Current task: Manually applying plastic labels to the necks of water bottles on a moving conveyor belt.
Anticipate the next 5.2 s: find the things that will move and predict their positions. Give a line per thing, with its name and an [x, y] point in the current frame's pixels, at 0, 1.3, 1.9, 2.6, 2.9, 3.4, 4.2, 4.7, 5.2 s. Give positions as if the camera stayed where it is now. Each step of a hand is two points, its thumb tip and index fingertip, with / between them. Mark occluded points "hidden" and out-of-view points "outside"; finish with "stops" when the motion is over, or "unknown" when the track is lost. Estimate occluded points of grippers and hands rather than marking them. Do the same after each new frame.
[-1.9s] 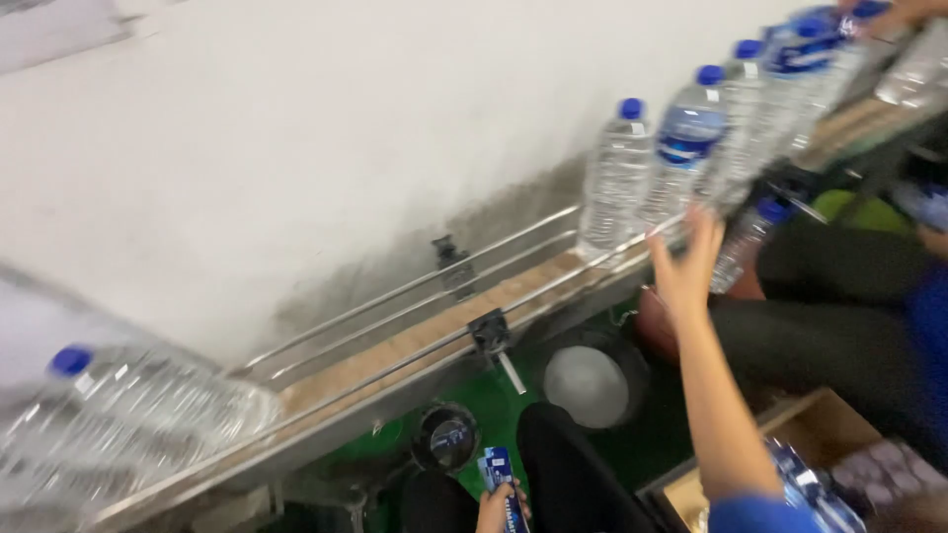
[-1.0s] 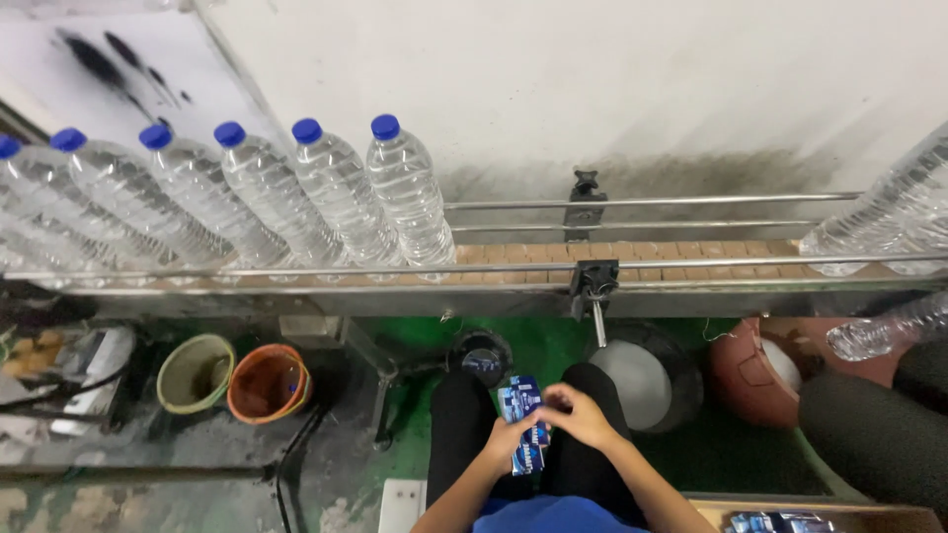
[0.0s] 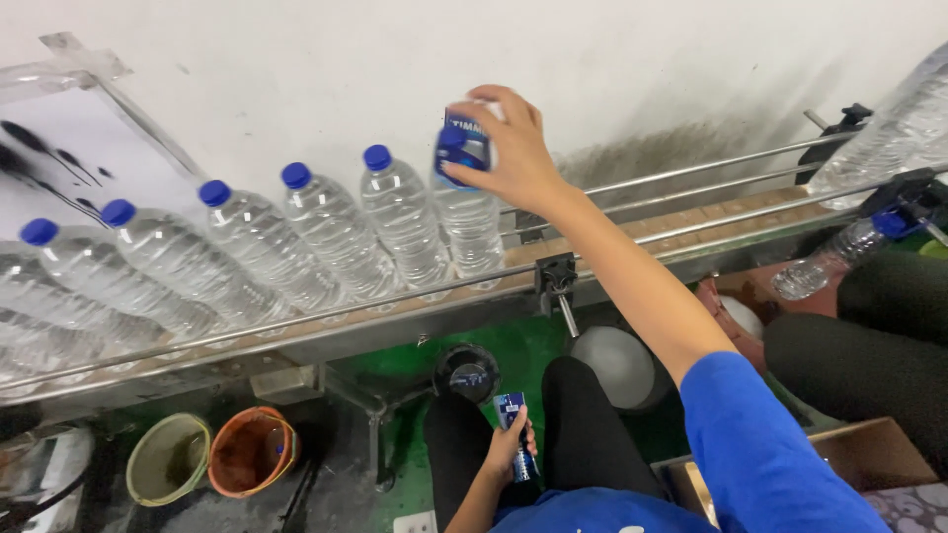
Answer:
stack of blue labels: [515, 434] [529, 436] [542, 393] [555, 424] [580, 408] [641, 281] [616, 282] [628, 281] [617, 283]
blue sleeve label: [464, 145] [655, 155] outside stops
blue sleeve label: hidden hidden [592, 342] [667, 114] [695, 137] [759, 132] outside stops
blue sleeve label: hidden hidden hidden hidden hidden hidden [808, 105] outside outside
left hand: [526, 406]/[530, 424] [545, 428]/[548, 428] [546, 365]/[567, 376] [574, 416]/[577, 429] [601, 406]/[605, 405] [685, 297]/[658, 278] [643, 264]/[640, 288] [676, 287]/[653, 277] [642, 259]/[645, 288]
right hand: [446, 169]/[450, 113] [611, 193]/[657, 118] [584, 373]/[579, 364] [618, 148]/[682, 71] [647, 168]/[732, 90] [697, 173]/[790, 85] [718, 198]/[742, 189] [723, 151]/[785, 93] [716, 199]/[742, 191]

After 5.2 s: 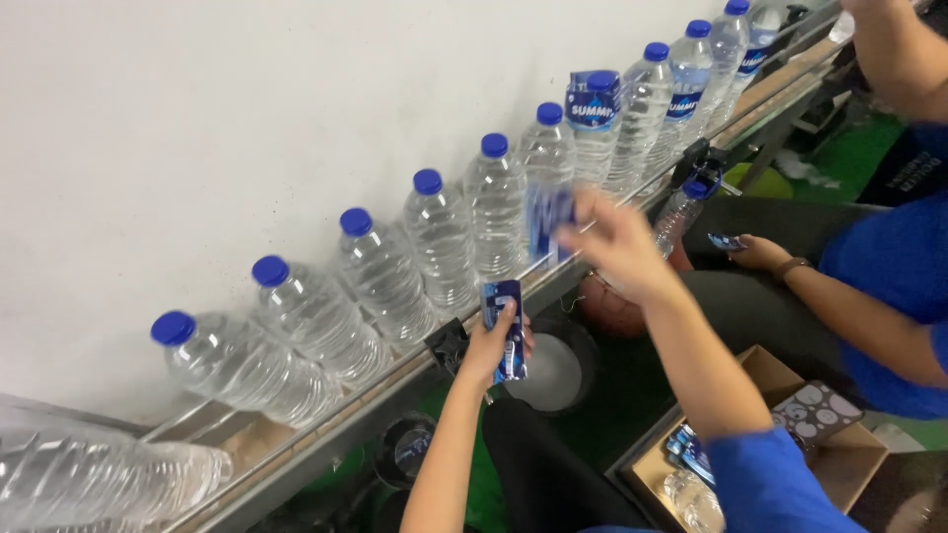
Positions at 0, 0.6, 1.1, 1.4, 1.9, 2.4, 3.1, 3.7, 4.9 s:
blue sleeve label: [550, 222] [607, 90] [607, 90] [607, 90] [607, 90] [607, 90] [607, 90] hidden hidden
blue sleeve label: hidden hidden [557, 143] [525, 139] [579, 131] [656, 77] stops
blue sleeve label: hidden hidden hidden hidden hidden [536, 300] [564, 130] [606, 113] [774, 33]
left hand: [516, 299]/[530, 323] [547, 313]/[520, 299] [510, 293]/[532, 320] [516, 314]/[526, 316] [533, 314]/[534, 310] [529, 292]/[528, 315] [525, 316]/[533, 315] [539, 315]/[536, 307] [531, 301]/[524, 326]
right hand: [552, 239]/[569, 225] [529, 298]/[536, 247] [515, 187]/[528, 157] [492, 164]/[511, 93] [542, 153]/[583, 89] [543, 322]/[548, 301] [542, 144]/[583, 88] [579, 138]/[635, 67] [575, 100]/[578, 94]

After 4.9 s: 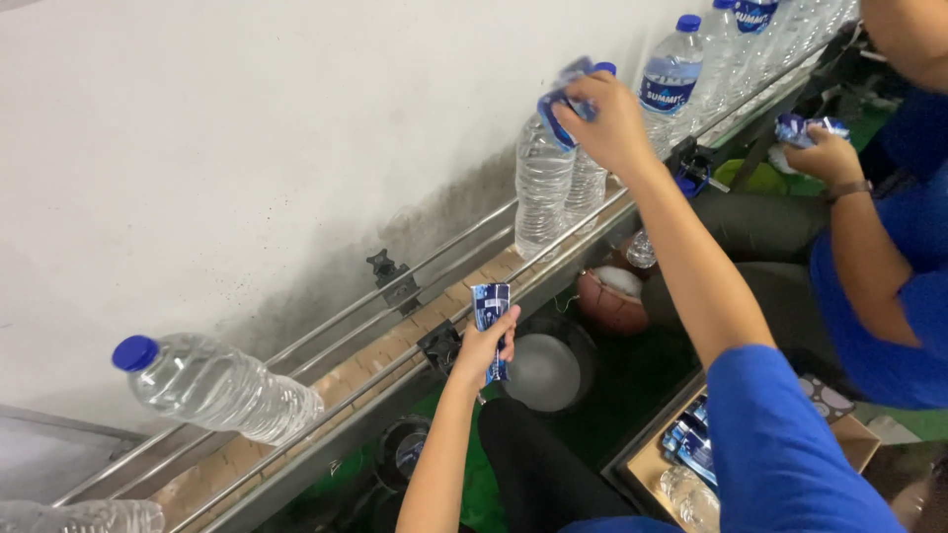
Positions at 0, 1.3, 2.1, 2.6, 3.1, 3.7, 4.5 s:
stack of blue labels: [493, 329] [496, 331] [476, 505] [478, 513] [482, 502] [479, 486] [473, 471]
blue sleeve label: [569, 101] [681, 87] [681, 87] hidden hidden hidden hidden
blue sleeve label: hidden hidden hidden [466, 490] [308, 525] [361, 289] [610, 209]
left hand: [518, 309]/[511, 334] [533, 334]/[518, 337] [492, 497]/[490, 491] [469, 483]/[482, 484] [475, 464]/[497, 485] [480, 450]/[494, 472] [494, 466]/[491, 467]
right hand: [555, 106]/[559, 99] [608, 173]/[659, 141] [476, 472]/[469, 467] [479, 502]/[476, 484] [432, 315]/[415, 237] [412, 216]/[431, 145] [513, 296]/[528, 261]

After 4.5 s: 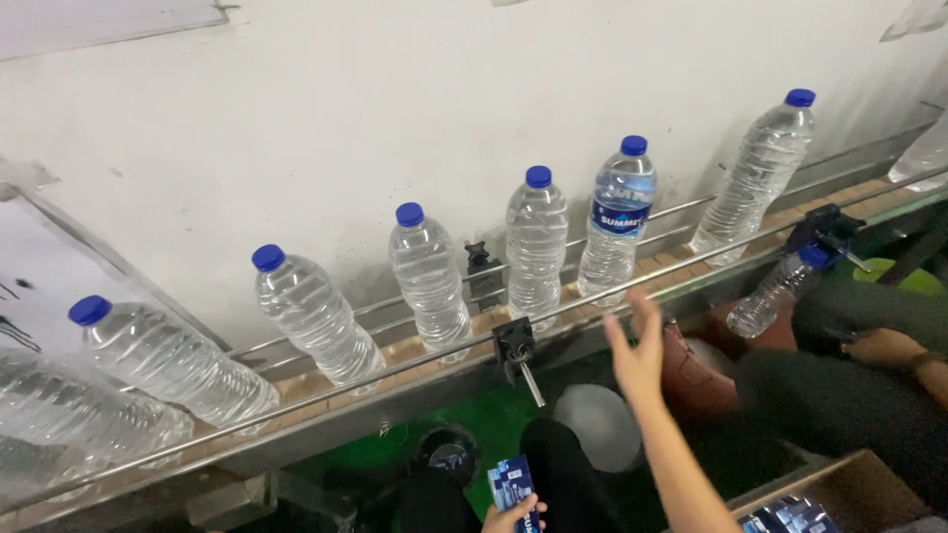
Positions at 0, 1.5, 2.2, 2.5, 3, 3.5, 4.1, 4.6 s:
blue sleeve label: hidden [590, 172] [700, 146] stops
blue sleeve label: hidden hidden [516, 478] [536, 450] [519, 192] [580, 191] [637, 196] [909, 116]
left hand: [538, 493]/[535, 495] [530, 488]/[534, 495] [530, 483]/[542, 496] [525, 478]/[544, 500] [526, 474]/[537, 493] [533, 473]/[538, 488] [537, 495]/[540, 494] [517, 472]/[533, 493]
right hand: [609, 320]/[632, 290] [599, 174]/[617, 161] [524, 501]/[533, 478] [547, 438]/[547, 435] [510, 188]/[518, 150] [557, 210]/[617, 136] [610, 223]/[648, 159] [518, 503]/[525, 480]

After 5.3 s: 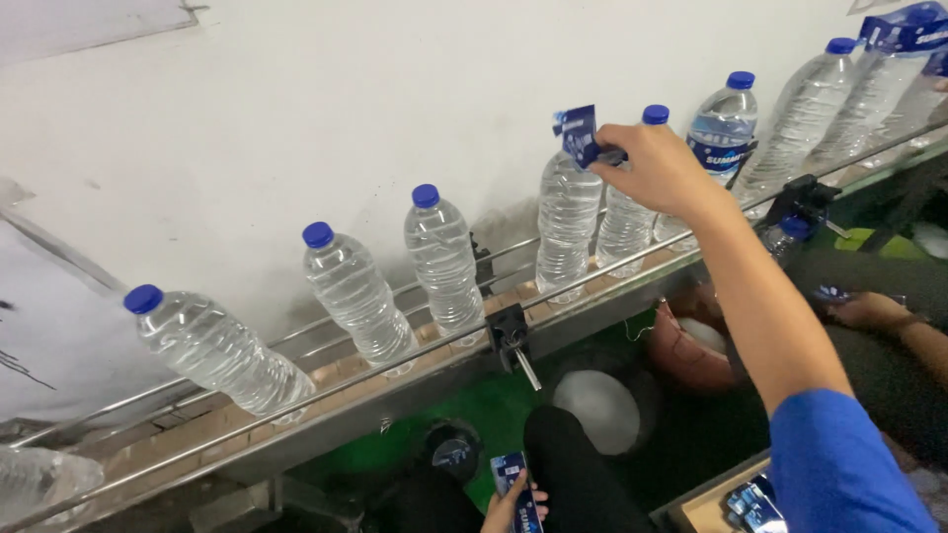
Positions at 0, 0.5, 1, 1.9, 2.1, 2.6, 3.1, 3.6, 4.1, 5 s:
blue sleeve label: [578, 135] [606, 146] [753, 90] [753, 90] [753, 90] [753, 90] [753, 90] hidden hidden hidden
blue sleeve label: hidden hidden hidden [525, 160] [524, 166] [594, 180] [700, 143] stops
blue sleeve label: hidden hidden hidden hidden hidden hidden hidden [507, 465] [550, 302] [526, 209]
left hand: [527, 466]/[537, 484] [523, 476]/[530, 480] [531, 471]/[536, 471] [519, 460]/[527, 482] [521, 462]/[527, 486] [525, 468]/[528, 483] [537, 483]/[535, 479] [507, 467]/[523, 475] [524, 469]/[526, 495] [519, 467]/[529, 469]
right hand: [595, 167]/[595, 143] [594, 161]/[621, 103] [523, 467]/[518, 419] [537, 155]/[540, 116] [549, 167]/[581, 108] [585, 203]/[651, 137] [639, 191]/[722, 136] [520, 490]/[530, 472] [561, 315]/[555, 303] [510, 238]/[544, 168]

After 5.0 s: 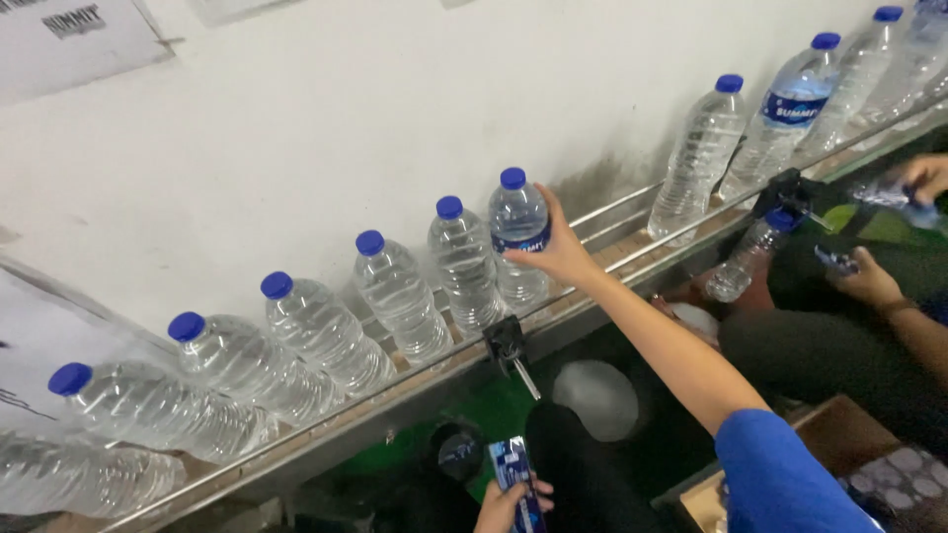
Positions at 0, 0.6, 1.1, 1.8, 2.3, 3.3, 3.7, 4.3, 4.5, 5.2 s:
stack of blue labels: [517, 483] [532, 486] [527, 468] [557, 377] [562, 332] [557, 332] [559, 336] [566, 336] [565, 337] [553, 333]
blue sleeve label: [520, 230] [761, 125] stops
blue sleeve label: hidden hidden [552, 418] [566, 173] [597, 188] [750, 128] stops
blue sleeve label: hidden hidden hidden hidden hidden [588, 178] [589, 169] [641, 174] [661, 162] [661, 162]
left hand: [527, 474]/[537, 475] [549, 478]/[541, 472] [532, 438]/[549, 444] [567, 379]/[581, 376] [592, 327]/[587, 324] [558, 301]/[583, 324] [574, 315]/[585, 328] [599, 332]/[588, 326] [599, 333]/[578, 323] [562, 309]/[580, 325]
right hand: [505, 256]/[535, 183] [572, 287]/[623, 209] [574, 424]/[570, 423] [545, 189]/[596, 121] [570, 207]/[628, 141] [600, 179]/[604, 158] [594, 174]/[634, 117] [629, 187]/[669, 158] [643, 208]/[706, 154] [596, 141]/[605, 129]

